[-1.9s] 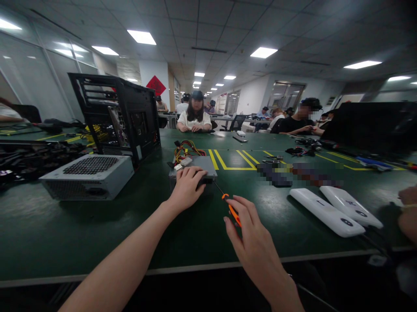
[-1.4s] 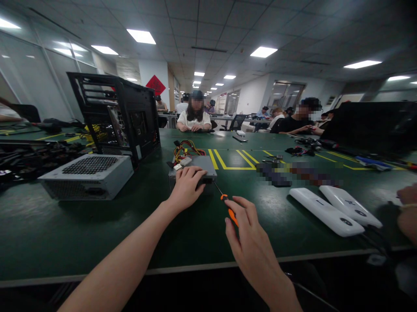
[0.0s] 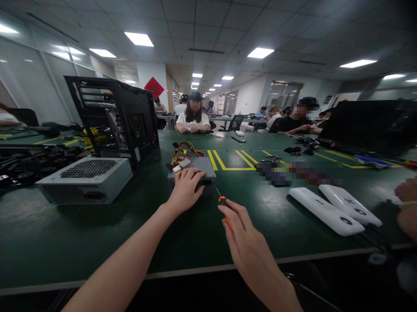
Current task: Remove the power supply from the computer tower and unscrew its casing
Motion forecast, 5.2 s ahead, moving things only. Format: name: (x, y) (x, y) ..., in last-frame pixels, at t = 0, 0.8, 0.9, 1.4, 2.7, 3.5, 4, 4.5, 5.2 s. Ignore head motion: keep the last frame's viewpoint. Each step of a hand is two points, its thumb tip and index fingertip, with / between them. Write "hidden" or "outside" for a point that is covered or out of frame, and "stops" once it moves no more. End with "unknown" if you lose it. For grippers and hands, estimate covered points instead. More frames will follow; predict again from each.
orange and black screwdriver: (225, 211) (223, 210) (225, 210) (226, 211) (213, 207) stops
right hand: (228, 221)/(222, 206) (223, 239)/(218, 220) (228, 239)/(217, 216) (229, 235)/(219, 212) (208, 231)/(207, 212) (209, 230)/(206, 211) (208, 231)/(204, 213) (208, 230)/(204, 211) (205, 233)/(208, 215)

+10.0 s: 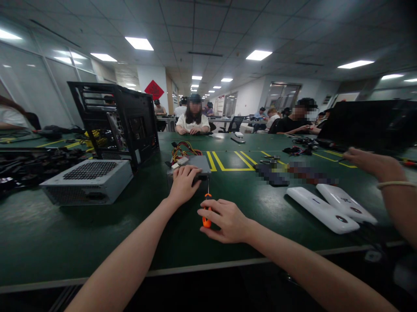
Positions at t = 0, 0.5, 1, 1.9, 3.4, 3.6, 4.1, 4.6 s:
left hand: (198, 181)/(202, 171) (198, 181)/(202, 171) (199, 181)/(202, 171) (198, 181)/(202, 171) (199, 181)/(202, 170) (199, 180)/(202, 171) (201, 185)/(202, 170) (201, 195)/(208, 182)
right hand: (204, 231)/(200, 214) (202, 233)/(199, 216) (203, 233)/(201, 215) (202, 233)/(201, 215) (202, 232)/(205, 214) (203, 232)/(205, 213) (207, 227)/(208, 208) (205, 228)/(205, 208)

